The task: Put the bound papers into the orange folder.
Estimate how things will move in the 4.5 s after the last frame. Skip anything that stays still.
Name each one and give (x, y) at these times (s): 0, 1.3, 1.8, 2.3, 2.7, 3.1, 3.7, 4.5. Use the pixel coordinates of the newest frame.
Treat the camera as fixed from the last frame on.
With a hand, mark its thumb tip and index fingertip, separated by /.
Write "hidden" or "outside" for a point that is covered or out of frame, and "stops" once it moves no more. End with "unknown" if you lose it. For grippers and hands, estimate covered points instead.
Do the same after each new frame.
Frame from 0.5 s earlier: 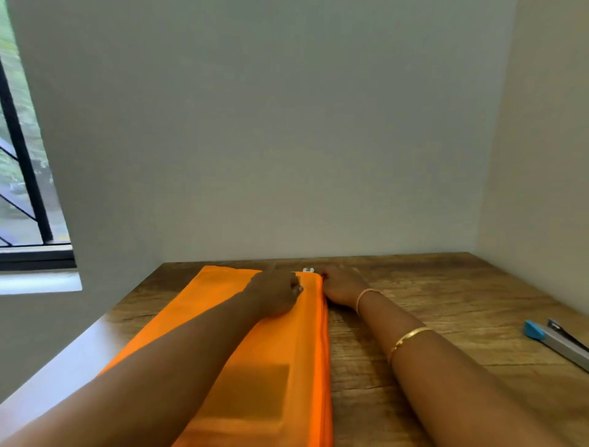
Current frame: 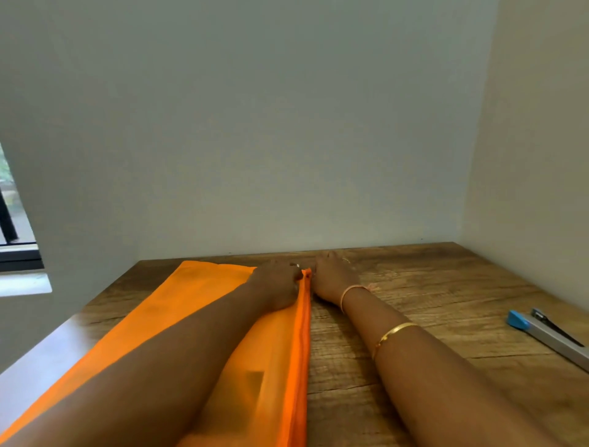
orange mesh zip folder: (221, 355) (221, 352) (233, 357) (228, 352) (224, 361) (239, 359) (284, 347) (299, 348)
grey stapler with blue tip: (550, 336) (550, 336) (550, 336) (550, 336) (550, 336) (550, 336) (550, 336) (444, 319)
right hand: (311, 273)/(316, 268) (316, 284)/(317, 293) (333, 300)/(328, 305) (352, 357)/(350, 358) outside (308, 364)/(323, 343) (371, 342)/(372, 323) (424, 318)/(428, 313)

